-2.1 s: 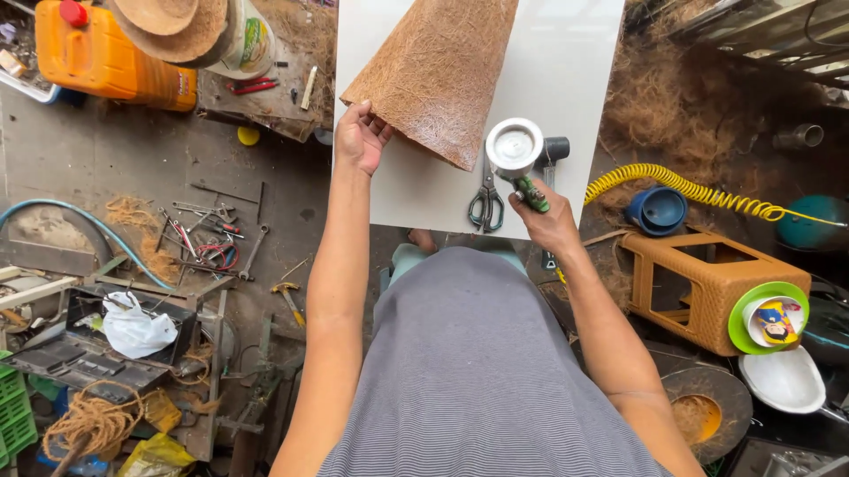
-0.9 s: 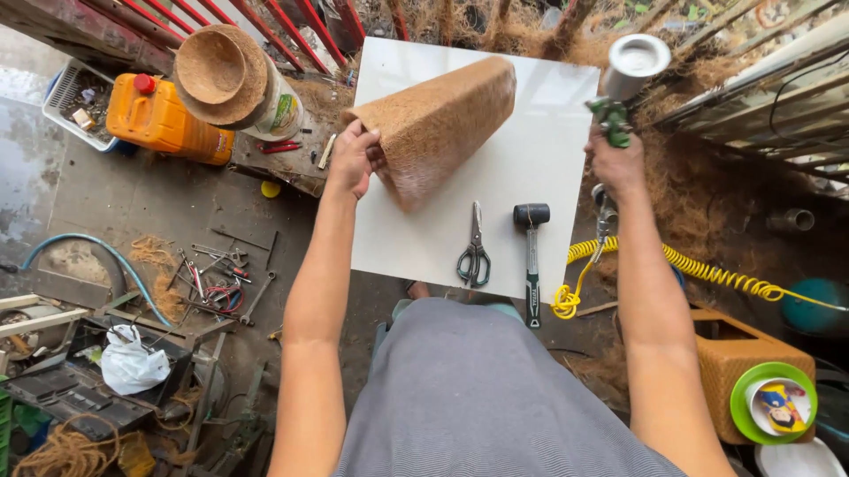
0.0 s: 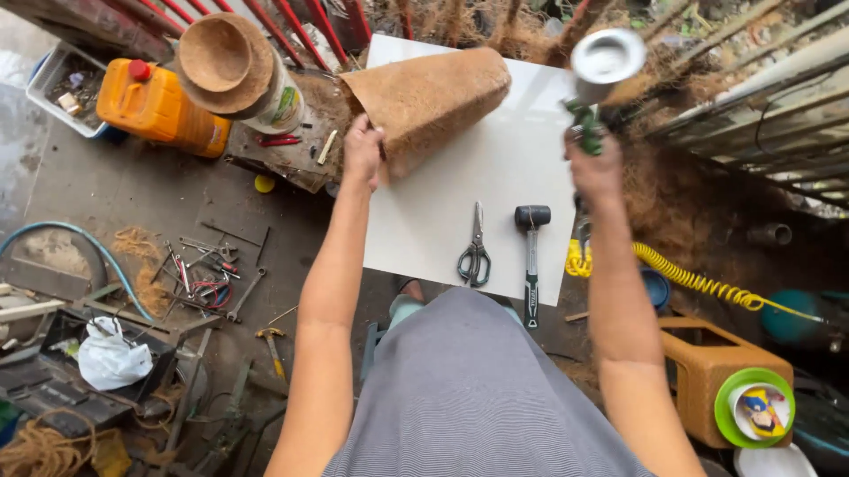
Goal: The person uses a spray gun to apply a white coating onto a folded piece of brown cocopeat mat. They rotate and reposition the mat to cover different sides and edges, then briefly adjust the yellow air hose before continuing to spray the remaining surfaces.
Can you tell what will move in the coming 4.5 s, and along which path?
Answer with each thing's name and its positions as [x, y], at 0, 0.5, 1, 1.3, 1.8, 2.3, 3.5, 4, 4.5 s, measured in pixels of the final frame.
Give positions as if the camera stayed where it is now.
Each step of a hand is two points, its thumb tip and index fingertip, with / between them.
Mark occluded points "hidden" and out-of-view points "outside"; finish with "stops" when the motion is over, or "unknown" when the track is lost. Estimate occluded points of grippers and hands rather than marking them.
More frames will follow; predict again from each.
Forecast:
folded brown cocopeat mat: [427, 103] [415, 116] [441, 157] stops
green spray gun with metal cup: [590, 103] [455, 165] [684, 174] [685, 172] [633, 161] [663, 7] [830, 74] outside outside
yellow coiled air hose: [670, 269] [670, 269] [670, 269] [670, 269] [670, 269] [670, 269] [784, 231] [763, 219] outside
left hand: [378, 129]/[375, 110] [385, 160]/[379, 145] [413, 236]/[394, 209] [609, 249]/[604, 191] [677, 191]/[664, 183] [733, 117]/[709, 134] outside/[837, 150] outside outside
right hand: [572, 137]/[571, 146] [457, 193]/[462, 187] [648, 164]/[641, 178] [641, 177]/[655, 161] [647, 171]/[686, 123] [602, 244]/[606, 212] outside outside outside

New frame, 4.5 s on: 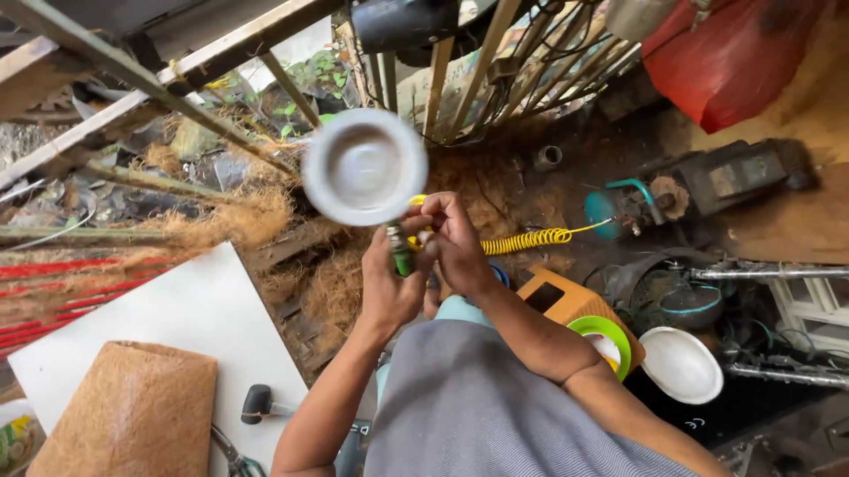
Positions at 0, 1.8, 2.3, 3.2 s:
green spray gun with metal cup: [385, 212] outside [211, 204] outside
yellow coiled air hose: [511, 242] [364, 282] [334, 203] [351, 279]
left hand: [434, 249]/[428, 225] outside [315, 263]/[282, 219] [204, 302]/[149, 252]
right hand: [429, 240]/[426, 211] [399, 245]/[398, 240] [367, 202]/[370, 190] [465, 244]/[446, 221]

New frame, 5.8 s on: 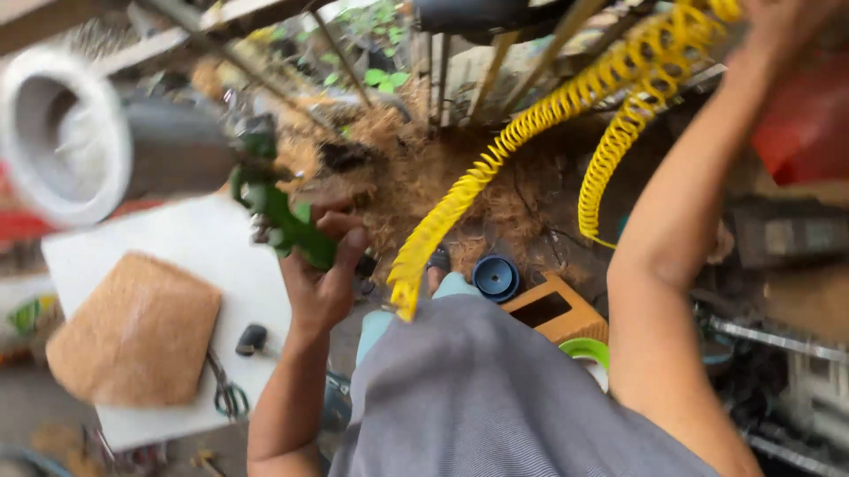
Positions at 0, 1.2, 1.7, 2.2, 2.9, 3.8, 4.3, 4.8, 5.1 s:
folded brown cocopeat mat: [137, 334] [137, 334] [155, 325] [151, 337] [142, 352] [150, 349] [141, 356] [137, 348] [135, 346]
green spray gun with metal cup: [245, 172] [182, 392] [146, 379] [113, 364] [117, 389] [109, 366] [90, 378] [68, 407] [60, 404]
yellow coiled air hose: [584, 93] [299, 300] stops
left hand: [354, 232]/[345, 227] [197, 412]/[190, 401] [158, 392]/[149, 385] [148, 395]/[147, 385] [133, 400]/[134, 390] [148, 399]/[146, 395] [141, 404]/[140, 400] stops
right hand: outside [194, 414]/[202, 412] [171, 396]/[184, 389] [132, 384]/[142, 381] [136, 412]/[144, 407] [127, 384]/[134, 380] [110, 394]/[115, 392] [89, 422]/[94, 417] [79, 418]/[87, 413]

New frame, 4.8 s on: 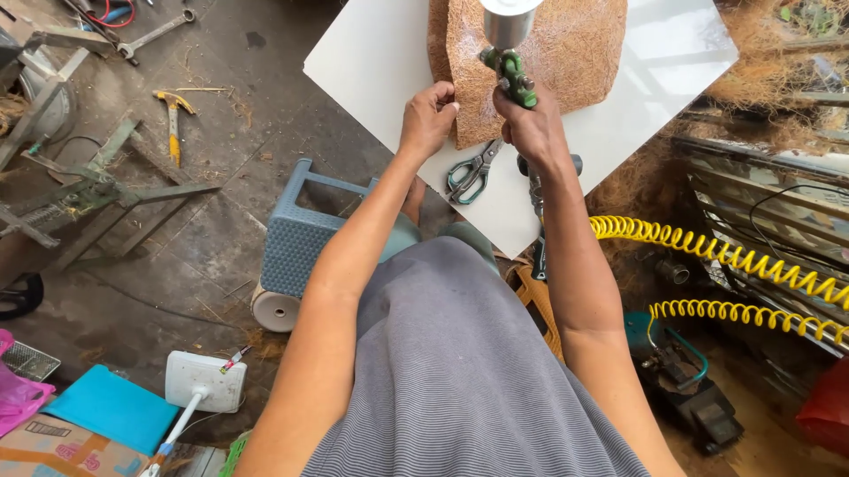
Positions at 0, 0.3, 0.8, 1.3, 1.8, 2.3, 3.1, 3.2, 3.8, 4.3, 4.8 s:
folded brown cocopeat mat: [531, 56] [533, 52] [519, 54] [525, 50] [521, 49] [534, 39] [538, 43] [544, 40] [551, 17] [560, 9] [563, 16]
green spray gun with metal cup: [505, 56] [504, 41] [582, 75] [646, 68] [612, 63] [652, 99] [662, 91] [673, 90] [631, 114] [547, 106] [534, 116]
left hand: [453, 105]/[454, 106] [453, 105]/[454, 106] [457, 102]/[455, 90] [460, 97]/[436, 102] [457, 96]/[434, 101] outside [474, 21]/outside [477, 24]/outside [455, 24]/[443, 9] [454, 31]/[494, 22] [425, 40]/[492, 23]
right hand: [498, 98]/[507, 101] [495, 81]/[505, 87] [560, 108]/[560, 114] [616, 95]/[618, 104] [587, 102]/[593, 107] [618, 124]/[613, 123] [625, 122]/[632, 123] [628, 123]/[635, 122] [594, 143]/[587, 137] [527, 149]/[539, 149] [512, 158]/[532, 162]

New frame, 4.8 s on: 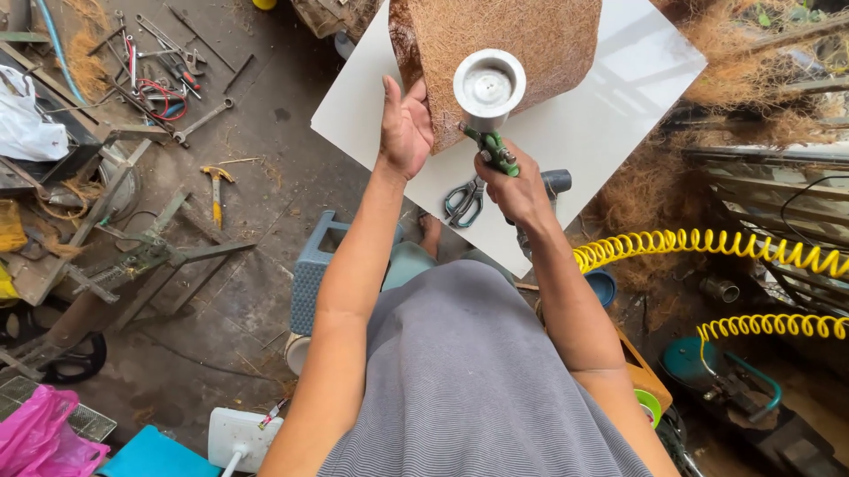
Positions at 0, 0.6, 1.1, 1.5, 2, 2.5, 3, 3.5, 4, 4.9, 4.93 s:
folded brown cocopeat mat: [494, 42] [491, 45] [484, 68] [499, 69] [509, 26] [488, 67] [485, 87] [482, 94] [486, 100] stops
green spray gun with metal cup: [488, 127] [489, 125] [546, 74] [628, 52] [688, 95] [592, 143] [532, 155] [513, 188] [510, 197] [503, 193] [504, 192]
left hand: [386, 79]/[447, 61] [390, 85]/[446, 67] [402, 83]/[441, 66] [445, 100]/[440, 69] [453, 73]/[452, 58] [471, 141]/[474, 128] [456, 145]/[454, 141] [450, 147]/[446, 147] [440, 137]/[442, 140] [434, 130]/[442, 137] [434, 129]/[442, 136]
right hand: [477, 167]/[494, 167] [478, 167]/[493, 167] [524, 114]/[527, 126] [598, 86]/[600, 89] [642, 117]/[635, 116] [567, 165]/[563, 162] [516, 181]/[515, 182] [507, 219]/[509, 217] [499, 225]/[503, 227] stops

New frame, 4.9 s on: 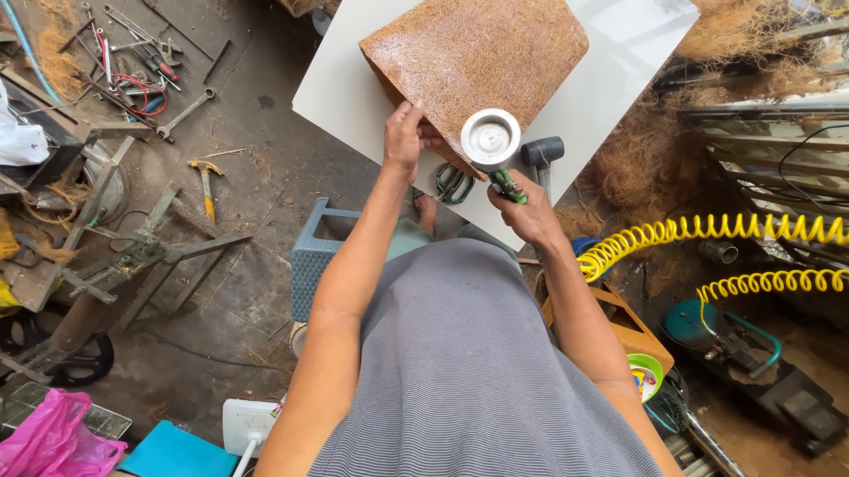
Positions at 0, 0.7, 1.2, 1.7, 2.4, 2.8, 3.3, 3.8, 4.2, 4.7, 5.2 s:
folded brown cocopeat mat: [475, 73] [484, 83] [482, 80] [482, 80] [472, 80] [473, 77] [480, 54] [482, 31] [484, 34] [481, 34] [490, 33]
green spray gun with metal cup: [495, 163] [618, 135] [633, 139] [627, 130] [593, 77] [592, 88] [599, 103] [579, 54] [519, 62] [503, 49] [475, 58]
left hand: [420, 103]/[429, 110] [453, 157]/[445, 144] [451, 154]/[443, 144] [448, 153]/[440, 141] [434, 153]/[427, 144] [435, 141]/[422, 126] [421, 50]/[415, 9] [414, 53]/[406, 10] [415, 58]/[409, 11] [418, 64]/[409, 10] [423, 70]/[415, 14]
right hand: [489, 196]/[493, 195] [589, 158]/[583, 159] [601, 160]/[595, 161] [598, 146]/[591, 152] [567, 112]/[565, 125] [565, 118]/[562, 121] [570, 136]/[571, 135] [547, 92]/[549, 101] [495, 110]/[503, 113] [484, 95]/[494, 96] [466, 106]/[476, 109]

